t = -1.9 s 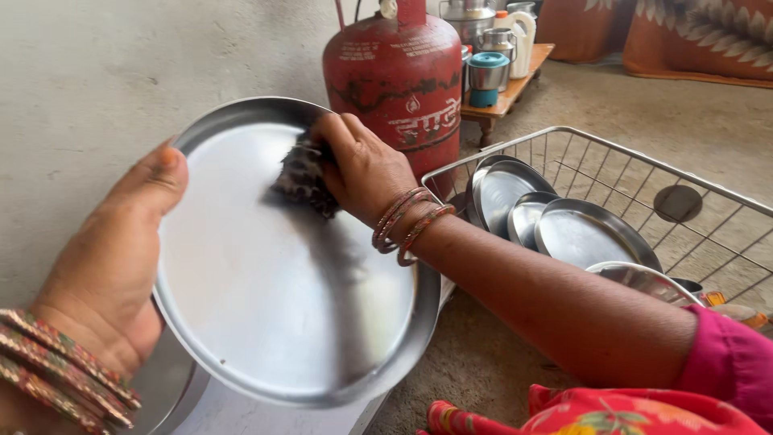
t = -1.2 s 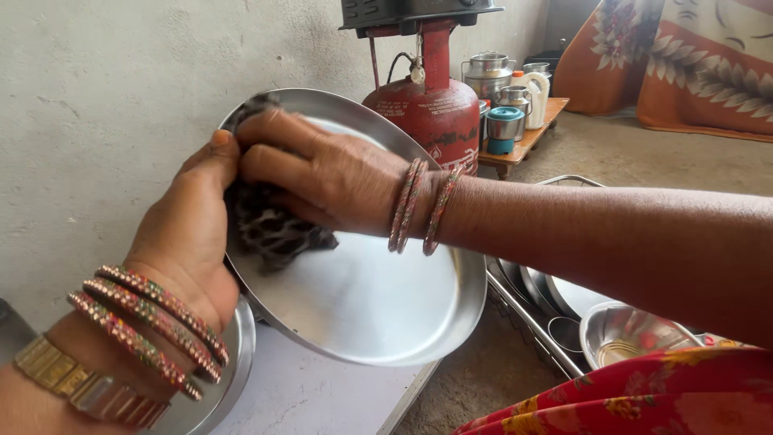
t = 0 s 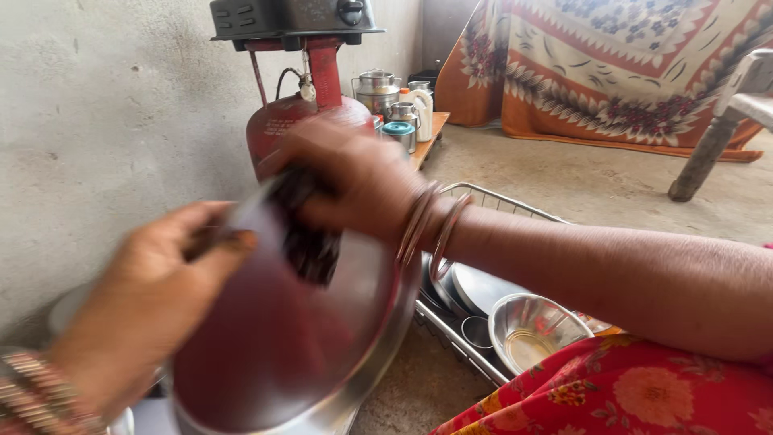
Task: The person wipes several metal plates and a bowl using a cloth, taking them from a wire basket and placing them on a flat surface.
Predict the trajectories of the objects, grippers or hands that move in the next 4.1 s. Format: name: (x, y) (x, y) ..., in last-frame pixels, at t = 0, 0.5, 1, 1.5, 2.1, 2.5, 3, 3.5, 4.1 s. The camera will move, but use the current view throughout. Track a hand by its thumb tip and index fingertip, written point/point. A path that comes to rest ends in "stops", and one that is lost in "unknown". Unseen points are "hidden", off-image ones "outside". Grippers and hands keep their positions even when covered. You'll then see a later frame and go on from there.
large round steel plate: (294, 308) (276, 267) (323, 335) (257, 274) (264, 255) (232, 247) (290, 289) (257, 244) (236, 255)
dark patterned cloth: (307, 227) (361, 196) (308, 265) (382, 266) (194, 295) (335, 258) (211, 263) (350, 262) (250, 313)
left hand: (242, 246)/(251, 232) (173, 194)/(184, 181) (268, 242)/(286, 242) (138, 199)/(151, 204) (131, 207)/(163, 232) (94, 198)/(93, 197) (176, 185)/(212, 184) (123, 182)/(138, 176) (188, 193)/(151, 194)
right hand: (311, 199)/(290, 161) (371, 176)/(372, 140) (293, 237)/(261, 209) (384, 235)/(386, 211) (225, 315)/(181, 277) (358, 272)/(308, 246) (261, 274)/(212, 285) (368, 263)/(338, 241) (239, 356)/(238, 324)

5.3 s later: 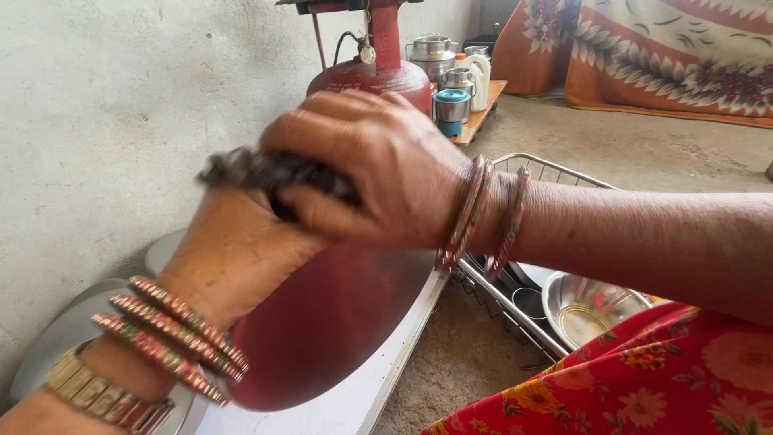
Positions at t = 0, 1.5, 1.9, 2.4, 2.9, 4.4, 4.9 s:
large round steel plate: (329, 296) (262, 179) (313, 193) (310, 212) (238, 163) (311, 275) (278, 245)
dark patterned cloth: (280, 176) (288, 186) (372, 162) (288, 143) (373, 252) (358, 118) (427, 235)
left hand: (339, 226)/(334, 212) (223, 126)/(212, 106) (239, 132)/(247, 115) (240, 118)/(261, 126) (153, 86)/(158, 84) (253, 162)/(297, 194) (144, 144)/(208, 194)
right hand: (296, 190)/(277, 151) (329, 233)/(303, 170) (364, 152)/(363, 105) (301, 186)/(271, 113) (350, 253)/(352, 240) (371, 147)/(339, 110) (418, 216)/(383, 197)

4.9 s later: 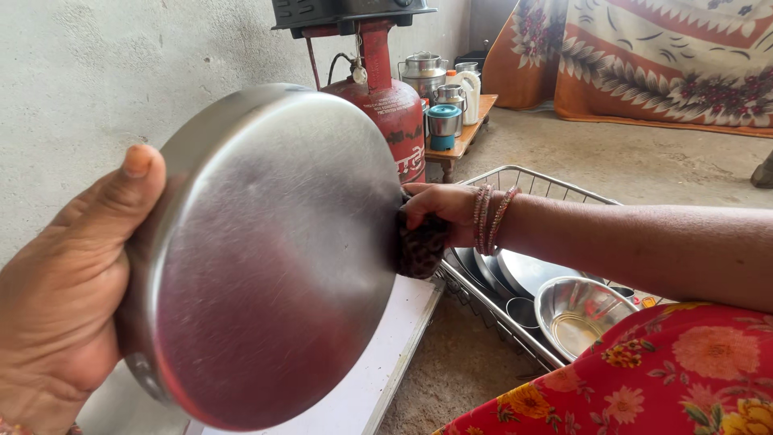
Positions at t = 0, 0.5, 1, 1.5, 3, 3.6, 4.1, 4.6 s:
large round steel plate: (268, 256) (270, 292) (268, 319) (260, 261) (282, 349) (325, 353) (297, 338) (295, 340)
dark patterned cloth: (420, 242) (409, 205) (269, 200) (410, 249) (353, 248) (295, 156) (245, 197) (286, 153)
left hand: (132, 159)/(198, 206) (233, 242)/(229, 215) (278, 258)/(263, 230) (187, 209)/(201, 193) (304, 285)/(302, 263) (333, 315)/(337, 280) (299, 281)/(304, 251) (300, 300)/(270, 263)
right hand: (411, 223)/(377, 204) (394, 202)/(367, 173) (314, 221)/(255, 181) (392, 228)/(381, 215) (302, 212)/(288, 176) (257, 76)/(271, 20) (276, 258)/(273, 133) (318, 128)/(266, 74)

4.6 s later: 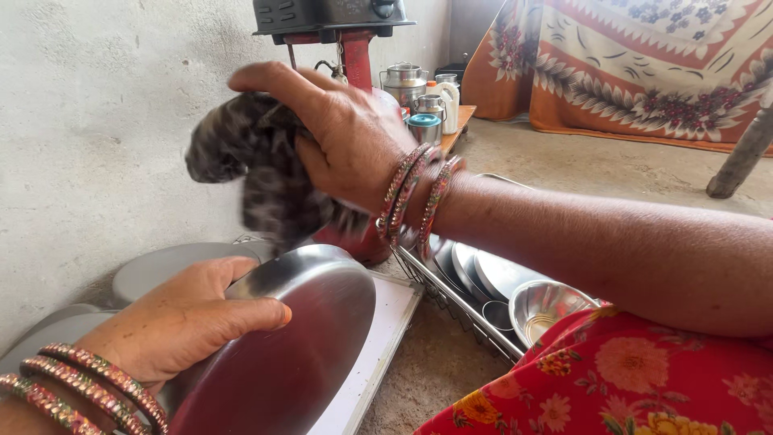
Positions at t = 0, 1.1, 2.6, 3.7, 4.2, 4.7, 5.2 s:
large round steel plate: (278, 350) (267, 349) (274, 313) (287, 278) (288, 307) (288, 270) (289, 309)
dark patterned cloth: (268, 163) (279, 247) (355, 192) (407, 182) (259, 162) (397, 152) (320, 167)
left hand: (282, 310)/(254, 273) (275, 302)/(268, 286) (278, 253)/(270, 227) (255, 232)/(229, 205) (305, 245)/(290, 219) (260, 209)/(254, 198) (297, 245)/(284, 223)
right hand: (301, 139)/(248, 86) (271, 184)/(239, 170) (298, 140)/(294, 157) (367, 109)/(353, 145) (255, 135)/(266, 133) (371, 91)/(354, 112) (299, 132)/(303, 128)

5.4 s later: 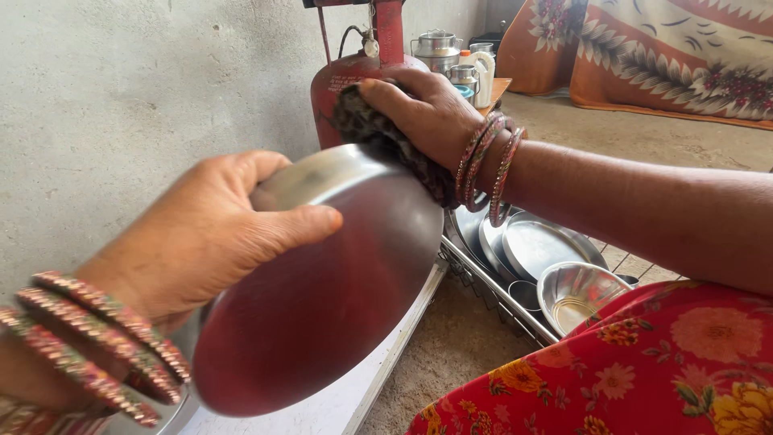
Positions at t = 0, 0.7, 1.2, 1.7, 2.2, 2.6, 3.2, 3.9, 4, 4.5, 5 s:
large round steel plate: (316, 284) (315, 301) (307, 257) (330, 312) (335, 267) (352, 308) (327, 298) (336, 283) (342, 282) (320, 282) (362, 298)
dark patterned cloth: (386, 135) (421, 224) (468, 190) (437, 226) (467, 213) (450, 236) (435, 234) (455, 237) (446, 233) (434, 226) (391, 261)
left hand: (327, 220)/(318, 199) (342, 259)/(320, 233) (233, 184)/(229, 194) (343, 265)/(342, 235) (297, 240)/(278, 227) (350, 280)/(344, 248) (321, 270)/(311, 237) (295, 270)/(282, 247) (311, 273)/(296, 248) (321, 258)/(311, 233) (327, 314)/(326, 268)
right hand: (358, 91)/(359, 103) (304, 187)/(315, 222) (377, 97)/(359, 136) (310, 204)/(344, 232) (377, 159)/(369, 192) (345, 222)/(355, 233) (372, 281)/(356, 226) (391, 301)/(359, 241) (389, 300)/(358, 241) (389, 270)/(359, 217) (398, 302)/(369, 268)

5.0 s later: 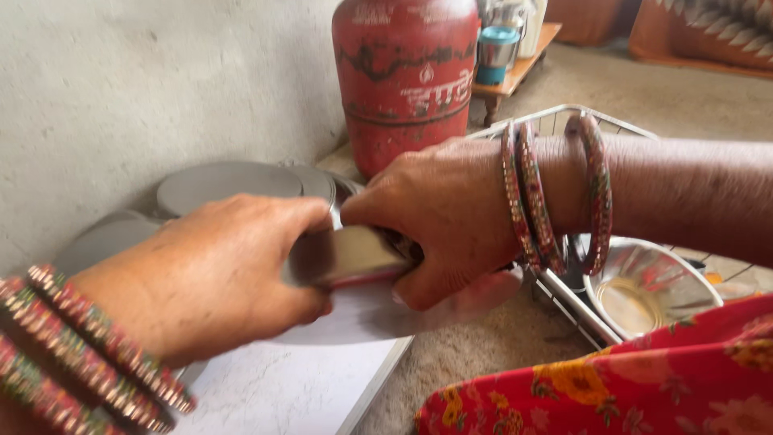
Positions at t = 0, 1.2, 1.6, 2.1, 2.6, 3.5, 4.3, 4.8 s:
large round steel plate: (372, 290) (359, 274) (365, 275) (368, 279) (368, 280) (369, 283) (299, 276) (197, 284)
dark patterned cloth: (408, 248) (417, 237) (420, 240) (419, 241) (419, 242) (419, 244) (390, 199) (319, 196)
left hand: (329, 308)/(331, 251) (290, 287)/(282, 244) (290, 290)/(285, 250) (292, 292)/(285, 250) (292, 294)/(287, 250) (297, 296)/(291, 248) (266, 278)/(263, 241) (128, 235)/(132, 232)
right hand: (414, 298)/(382, 253) (406, 281)/(381, 243) (410, 282)/(383, 243) (411, 285)/(387, 245) (412, 289)/(386, 248) (414, 288)/(389, 250) (391, 272)/(357, 154) (307, 232)/(297, 173)

